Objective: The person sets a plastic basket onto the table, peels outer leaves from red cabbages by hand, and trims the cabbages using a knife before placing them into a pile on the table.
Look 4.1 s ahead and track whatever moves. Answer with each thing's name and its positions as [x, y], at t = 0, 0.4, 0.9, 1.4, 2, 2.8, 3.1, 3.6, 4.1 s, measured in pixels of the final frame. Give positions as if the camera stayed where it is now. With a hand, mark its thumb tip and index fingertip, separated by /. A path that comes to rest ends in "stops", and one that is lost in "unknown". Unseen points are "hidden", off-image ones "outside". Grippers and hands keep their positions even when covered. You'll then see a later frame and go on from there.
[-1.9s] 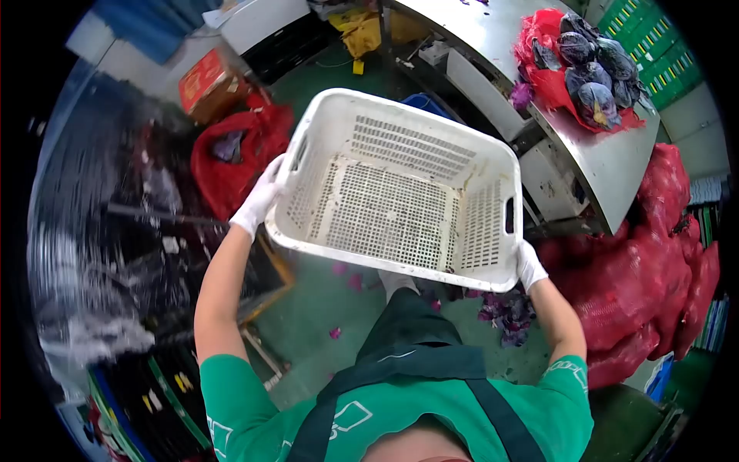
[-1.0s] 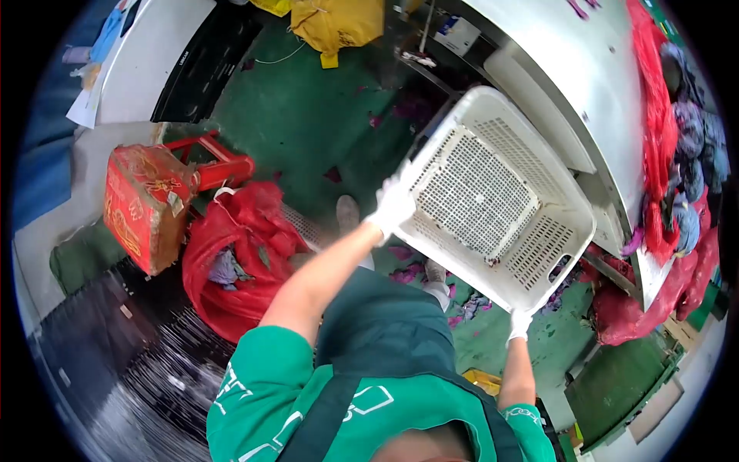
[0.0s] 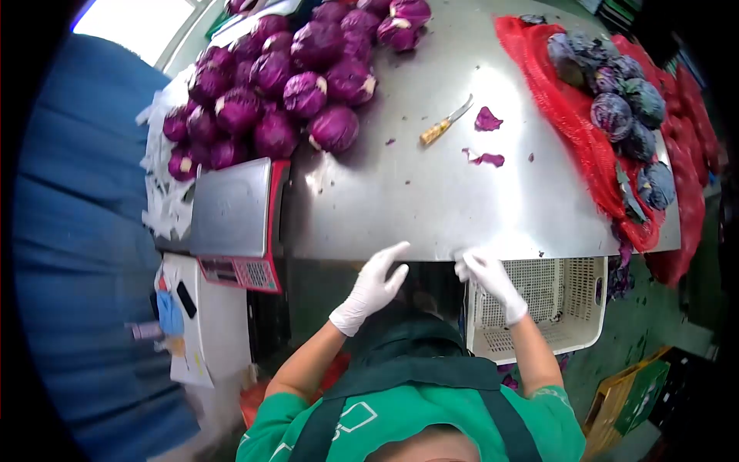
curved knife with wooden handle: [446, 121] [452, 120] [588, 270] [663, 230] [599, 170] [611, 274] [620, 222] hidden hidden
red mesh sack: [568, 121] [568, 121] [568, 121] [566, 127] [552, 87] [569, 125] stops
large red cabbage: [656, 185] [656, 185] [656, 185] [656, 185] [656, 185] [610, 172] [608, 189] [569, 195] [535, 190]
purple cabbage leaf scrap: [487, 119] [487, 119] [556, 205] hidden hidden hidden hidden hidden hidden
left hand: [404, 269]/[403, 244] [403, 172]/[375, 140] [557, 213]/[566, 195] [602, 197]/[617, 191] [529, 115]/[529, 117] [627, 171]/[625, 158] [614, 201]/[620, 178] [561, 209]/[577, 182] [547, 220]/[557, 191]
right hand: [464, 254]/[456, 260] [427, 128]/[439, 123] [583, 258]/[596, 257] [652, 223]/[663, 230] [585, 174]/[592, 169] [609, 253]/[607, 257] [617, 203]/[622, 214] [578, 207]/[577, 204] [599, 255]/[594, 255]

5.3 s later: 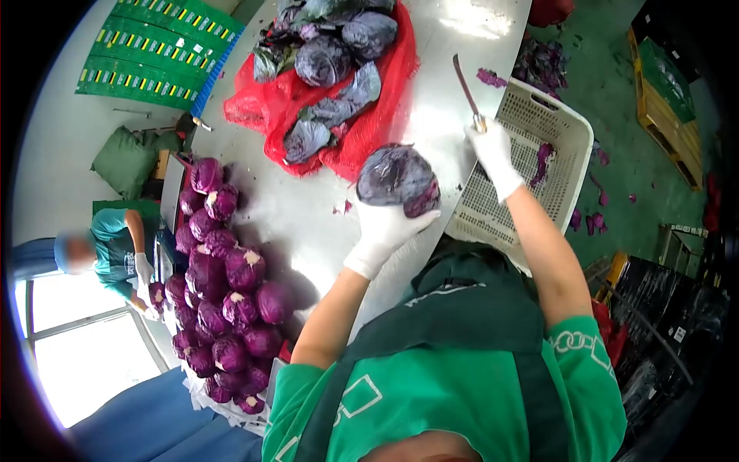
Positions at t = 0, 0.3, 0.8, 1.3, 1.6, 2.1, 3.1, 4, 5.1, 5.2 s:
curved knife with wooden handle: [471, 102] [390, 132] [369, 145] [461, 113] [493, 95] [442, 201] hidden [507, 138] [449, 168] [445, 170]
large red cabbage: [397, 182] [403, 173] [385, 172] [403, 197] [394, 199] [395, 197] [398, 193] [418, 187] [412, 195] [412, 197]
curled purple cabbage leaf: hidden hidden hidden [438, 144] [416, 127] [416, 127] [416, 127] [519, 78] hidden hidden
left hand: [430, 211]/[405, 162] [443, 211]/[427, 162] [433, 218]/[416, 174] [420, 216]/[395, 162] [411, 219]/[379, 166] [416, 211]/[391, 162] [409, 204]/[381, 164] [415, 174]/[394, 148] [395, 189]/[381, 159] [390, 190]/[384, 159]
right hand: [459, 126]/[467, 127] [398, 155]/[413, 120] [381, 177]/[393, 126] [456, 137]/[464, 137] [493, 123]/[498, 121] [445, 208]/[450, 201] [447, 203]/[446, 196] [491, 150]/[494, 131] [448, 179]/[440, 182] [448, 181]/[441, 187]

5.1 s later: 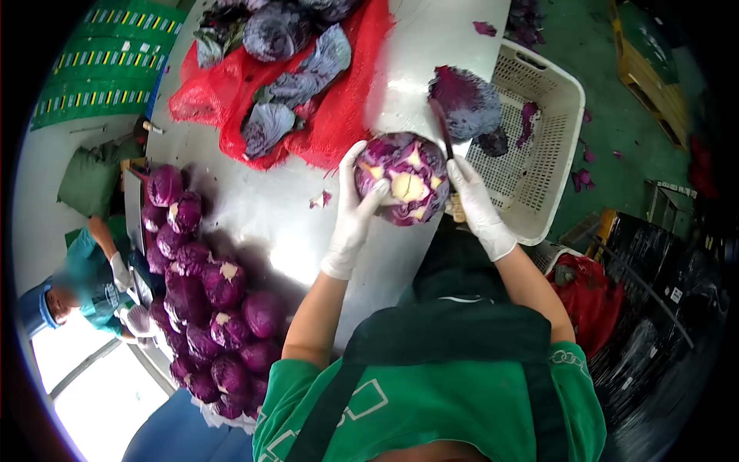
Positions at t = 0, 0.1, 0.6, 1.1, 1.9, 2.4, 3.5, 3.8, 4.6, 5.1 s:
curved knife with wooden handle: [446, 144] [441, 146] [608, 142] [582, 209] [600, 179] [566, 208] [448, 82] [410, 29] [326, 80] [455, 149]
red mesh sack: [283, 98] [283, 98] [283, 98] [283, 98] [283, 98] [283, 98] [292, 73] [309, 79] stops
large red cabbage: [401, 178] [403, 181] [560, 166] [569, 187] hidden hidden hidden hidden hidden hidden
round red cabbage: [276, 32] [276, 32] [276, 32] [276, 32] [276, 32] [276, 32] [280, 27] [282, 35] [313, 137] [391, 193]
left hand: [387, 180]/[363, 143] [380, 182]/[366, 142] [551, 133]/[548, 120] [576, 139]/[582, 168] [479, 128]/[459, 76] [467, 128]/[429, 102] [255, 36]/[239, 29] [289, 12]/[261, 13] [273, 150]/[256, 146] [396, 226]/[343, 173]
right hand: [447, 159]/[435, 160] [447, 160]/[436, 166] [600, 165]/[581, 144] [589, 176]/[570, 170] [589, 177]/[590, 180] [555, 209]/[552, 209] [421, 95]/[425, 82] [385, 53]/[384, 43] [314, 110]/[309, 91] [436, 176]/[432, 152]

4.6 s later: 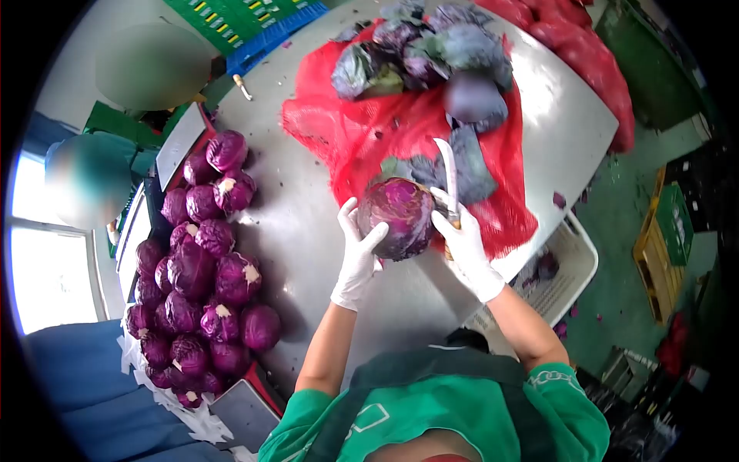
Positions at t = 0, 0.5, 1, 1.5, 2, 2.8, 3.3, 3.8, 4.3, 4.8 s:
curved knife with wooden handle: [451, 194] [500, 289] [498, 321] [471, 315] [428, 309] [565, 315] [495, 378] hidden [581, 279] [465, 222]
round red cabbage: [397, 216] [431, 293] [436, 297] [431, 299] [390, 297] [497, 291] [482, 350] hidden hidden hidden
left hand: [383, 221]/[360, 201] [438, 326]/[420, 268] [450, 323]/[437, 270] [449, 329]/[429, 268] [396, 318]/[376, 277] [511, 323]/[508, 265] [518, 339]/[505, 343] [715, 208]/[709, 154] [432, 205]/[419, 174] [387, 254]/[359, 210]
right hand: [431, 212]/[432, 191] [479, 302]/[483, 283] [493, 324]/[500, 315] [479, 334]/[486, 328] [448, 332]/[454, 316] [553, 317]/[546, 293] [512, 357]/[501, 347] unknown

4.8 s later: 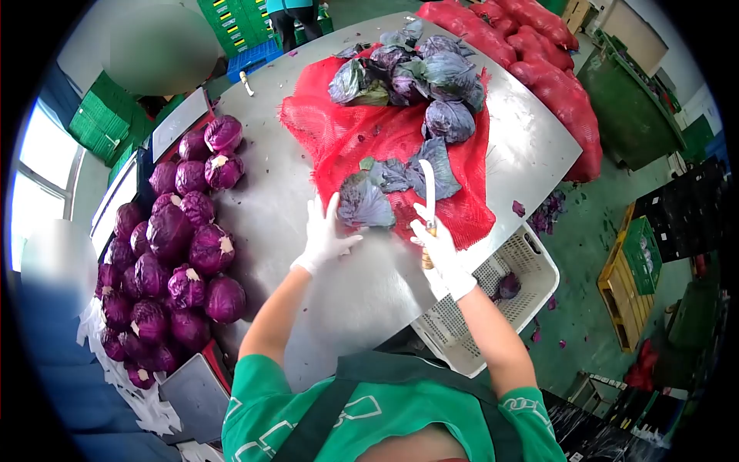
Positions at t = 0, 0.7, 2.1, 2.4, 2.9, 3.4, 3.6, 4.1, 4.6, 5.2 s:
curved knife with wooden handle: [430, 210] [535, 162] [450, 244] [458, 267] [473, 273] [503, 249] [498, 266] [433, 281] [433, 259] [428, 275]
red mesh sack: [387, 144] [405, 153] [417, 171] stops
leafy red cabbage: [447, 75] [447, 75] [401, 242] [422, 255] [440, 266] [419, 264] [413, 261] [407, 252] [413, 253] [402, 263]
left hand: [356, 239]/[336, 195] [450, 183]/[449, 177] [389, 225]/[394, 214] [431, 269]/[408, 230] [440, 302]/[443, 255] [426, 272]/[425, 239] [428, 266]/[426, 228] [423, 258]/[417, 219] [426, 262]/[420, 218] [413, 293]/[412, 253]
right hand: [418, 224]/[422, 207] [519, 163]/[521, 157] [428, 259]/[436, 240] [438, 282]/[448, 263] [464, 269]/[473, 273] [490, 259]/[496, 260] [488, 268]/[496, 265] [430, 290]/[435, 285] [432, 279]/[434, 273] [427, 286]/[437, 254]

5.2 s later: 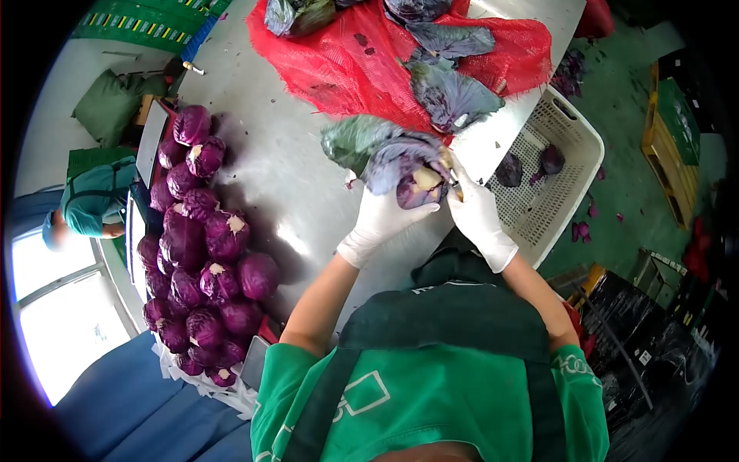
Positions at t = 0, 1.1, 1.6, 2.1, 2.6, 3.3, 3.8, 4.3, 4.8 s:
curved knife with wooden handle: [448, 177] [428, 164] [430, 135] [421, 152] [407, 167] [402, 183] [418, 132] [389, 181] [386, 188]
leafy red cabbage: [410, 173] [399, 192] [405, 192] [399, 191] [388, 194] [383, 203] [385, 209] [377, 205] [381, 202]
left hand: [433, 205]/[415, 158] [410, 213]/[374, 163] [414, 217]/[383, 163] [407, 221]/[378, 163] [398, 221]/[375, 171] [403, 226]/[357, 176] [399, 236]/[357, 184] [396, 228]/[353, 182] [404, 223]/[360, 177]
right hand: [450, 189]/[450, 148] [443, 186]/[444, 163] [437, 154]/[437, 139] [431, 161]/[436, 153] [426, 182]/[428, 172] [413, 194]/[407, 170] [431, 144]/[429, 138] [404, 196]/[397, 174] [404, 199]/[396, 170]

